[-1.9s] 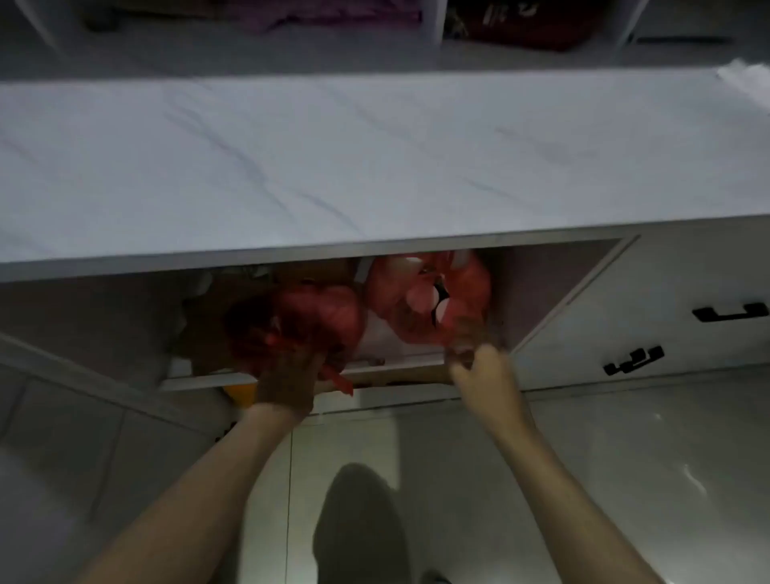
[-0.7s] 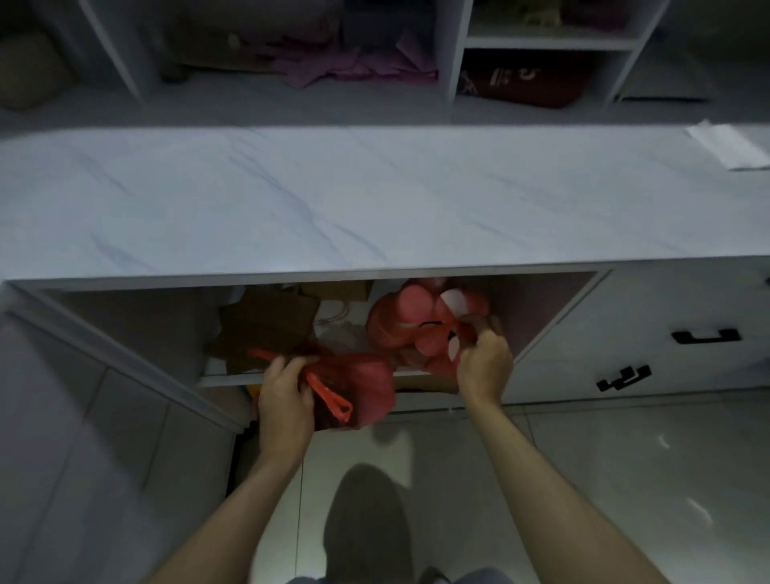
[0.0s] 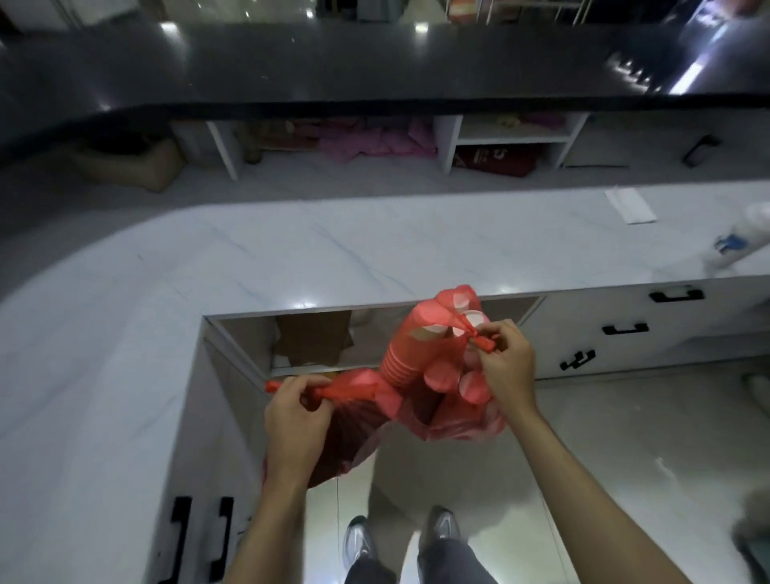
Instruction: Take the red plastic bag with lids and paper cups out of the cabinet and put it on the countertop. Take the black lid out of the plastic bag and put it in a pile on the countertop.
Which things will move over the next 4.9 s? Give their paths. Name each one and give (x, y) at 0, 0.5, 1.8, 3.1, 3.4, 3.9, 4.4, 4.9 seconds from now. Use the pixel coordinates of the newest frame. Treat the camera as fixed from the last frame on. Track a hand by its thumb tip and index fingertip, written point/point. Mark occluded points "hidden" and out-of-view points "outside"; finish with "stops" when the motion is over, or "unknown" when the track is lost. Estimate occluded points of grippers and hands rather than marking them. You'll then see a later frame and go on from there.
small red plastic bag of lids: (340, 421) (333, 298) (368, 178) (300, 191) (300, 194) (295, 182) (297, 182) (303, 188)
large red plastic bag of paper cups: (443, 366) (454, 247) (458, 175) (445, 158) stops
left hand: (326, 404)/(332, 384) (308, 274)/(312, 253) (344, 163)/(349, 144) (297, 159)/(299, 149) (297, 171)/(299, 157) (296, 155)/(290, 149) (294, 165)/(293, 155) (298, 175)/(295, 166)
right hand: (472, 347)/(473, 337) (500, 174)/(505, 163) (469, 104)/(472, 102) (305, 159)/(296, 149) (311, 176)/(302, 165) (302, 161)/(298, 152) (301, 168)/(300, 158) (305, 179)/(304, 172)

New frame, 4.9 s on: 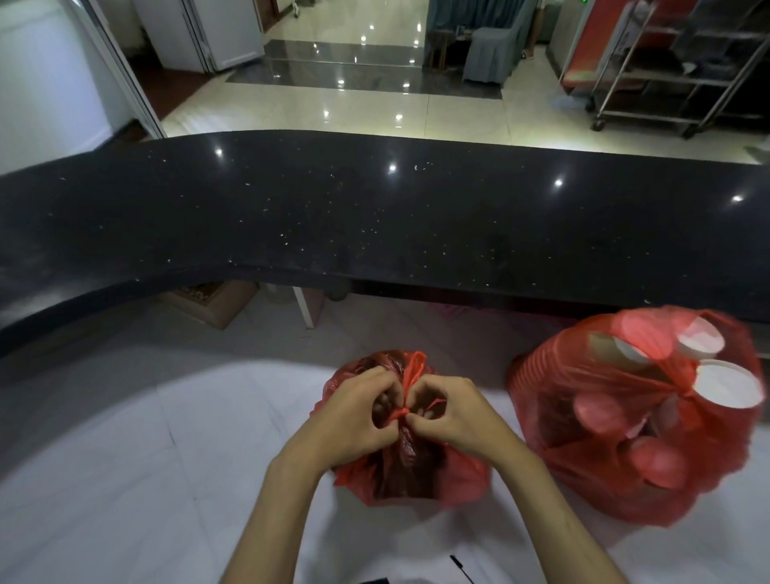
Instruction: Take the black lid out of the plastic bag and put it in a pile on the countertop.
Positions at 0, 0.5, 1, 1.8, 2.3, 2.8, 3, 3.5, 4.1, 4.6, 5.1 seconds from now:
small red plastic bag of lids: (404, 446) (402, 448) (417, 435) (422, 417) (414, 416) (410, 441) (407, 444) (411, 433) (405, 436) (398, 435) (408, 435)
left hand: (400, 420)/(398, 409) (396, 407)/(390, 402) (366, 381)/(371, 364) (374, 382)/(371, 380) (308, 350)/(330, 361) (392, 416)/(349, 430) (374, 409)/(373, 387) (337, 405)/(360, 337) (362, 390)/(342, 334) (358, 381)/(345, 333) (344, 375)/(325, 330)
right hand: (408, 418)/(409, 411) (404, 411)/(412, 410) (481, 346)/(467, 386) (469, 382)/(471, 373) unknown

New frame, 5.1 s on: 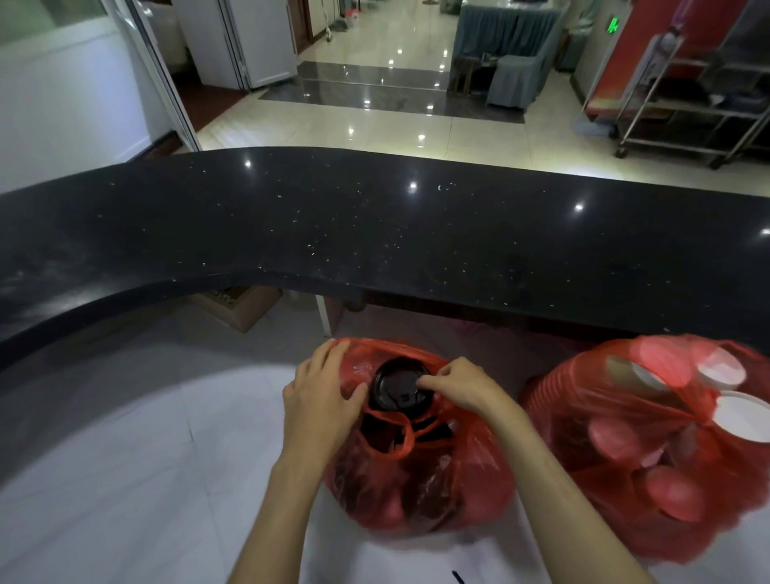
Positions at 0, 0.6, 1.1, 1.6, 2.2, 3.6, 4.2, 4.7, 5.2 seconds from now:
small red plastic bag of lids: (419, 448) (423, 468) stops
stack of black cup lids: (402, 387) (425, 413) (367, 370) (352, 368) (348, 370) (410, 380) (401, 384) (405, 397) (409, 394)
left hand: (361, 383)/(344, 339) (379, 380)/(382, 358) (378, 379)/(353, 353) (361, 371)/(338, 349) (356, 370)/(332, 344) (431, 409)/(388, 341) (431, 417)/(397, 340) (430, 432)/(408, 346) (437, 429)/(413, 342)
right hand: (414, 379)/(439, 401) (440, 404)/(460, 421) (420, 372)/(417, 363) (408, 416)/(401, 404) (413, 414)/(418, 410) (429, 373)/(438, 381) (417, 381)/(415, 381) (425, 393)/(406, 373) (428, 389)/(415, 378)

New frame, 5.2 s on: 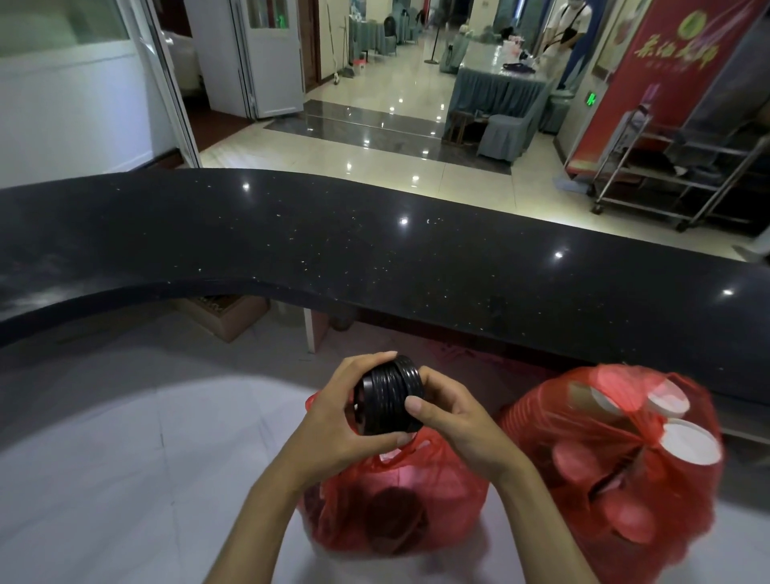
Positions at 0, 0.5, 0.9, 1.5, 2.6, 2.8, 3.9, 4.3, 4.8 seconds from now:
small red plastic bag of lids: (395, 486) (395, 486) (395, 486) (395, 486) (395, 486) (395, 486) (395, 486) (395, 486) (403, 466)
stack of black cup lids: (387, 396) (380, 388) (383, 396) (387, 403) outside outside outside stops
left hand: (411, 434)/(394, 351) (405, 419)/(382, 349) (408, 427)/(385, 353) (413, 441)/(395, 363) outside outside outside (278, 481)/(300, 453) (381, 443)/(384, 438)
right hand: (405, 397)/(394, 387) (396, 390)/(389, 388) (397, 401)/(379, 379) (401, 408)/(382, 387) outside outside (220, 535)/(214, 519) (404, 429)/(387, 420) (409, 484)/(399, 466)

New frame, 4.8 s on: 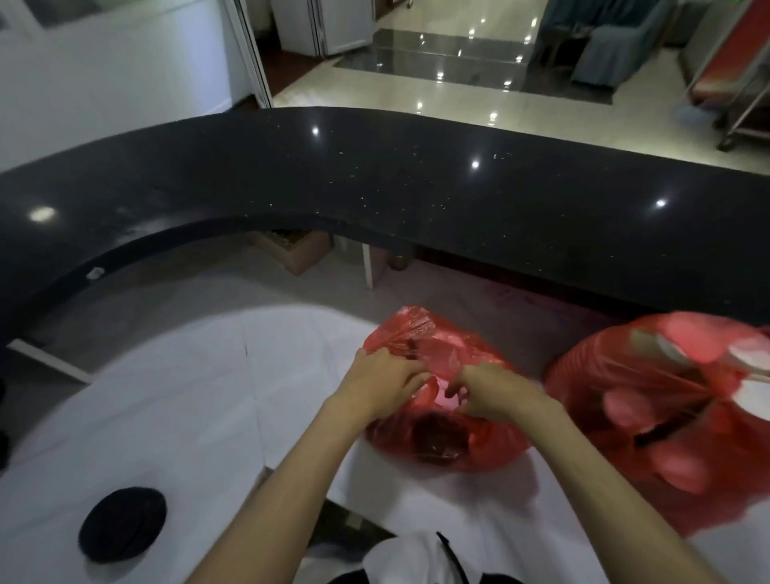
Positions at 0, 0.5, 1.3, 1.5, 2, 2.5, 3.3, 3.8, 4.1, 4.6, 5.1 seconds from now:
stack of black cup lids: (439, 437) (442, 434) (444, 406) (439, 392) (396, 371) (404, 373) (424, 374) (429, 372) (430, 380) (433, 374) (430, 382)
left hand: (426, 368)/(430, 366) (420, 411)/(388, 419) (413, 412)/(402, 397) (424, 398)/(406, 380) (419, 374)/(386, 350) (422, 399)/(396, 345) (445, 407)/(407, 344) (448, 407)/(412, 339) (452, 415)/(417, 345) (453, 408)/(414, 338) (452, 414)/(422, 340)
right hand: (451, 408)/(443, 393) (446, 450)/(437, 416) (449, 420)/(455, 400) (442, 410)/(448, 385) (403, 408)/(408, 366) (421, 365)/(416, 348) (438, 390)/(429, 348) (438, 389)/(436, 345) (439, 397)/(433, 352) (439, 388)/(441, 344) (434, 404)/(431, 354)

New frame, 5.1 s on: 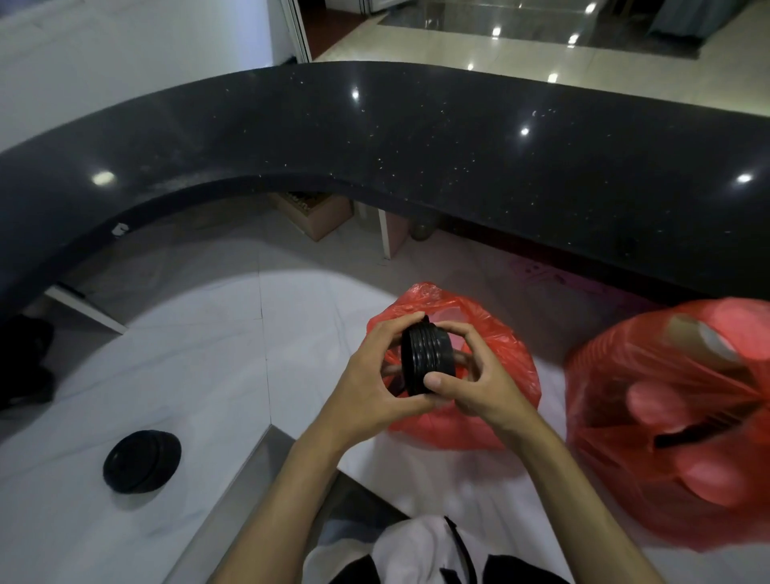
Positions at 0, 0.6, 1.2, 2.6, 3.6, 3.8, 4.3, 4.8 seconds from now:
stack of black cup lids: (427, 356) (337, 340) (321, 351) (276, 378) (49, 473) (10, 486) outside (6, 479)
stack of black cup lids: hidden (394, 384) (397, 363) (323, 355) (58, 459) (11, 474) outside (1, 469)
left hand: (445, 392)/(421, 311) (361, 347)/(330, 307) (346, 358)/(312, 318) (292, 392)/(275, 333) (66, 490)/(51, 435) (14, 507)/(0, 445) outside (2, 478)/(4, 436)
right hand: (425, 380)/(431, 328) (415, 326)/(418, 335) (384, 386)/(399, 373) (360, 334)/(334, 331) (71, 451)/(100, 418) (34, 460)/(66, 428) outside/(14, 446) (28, 447)/(42, 414)

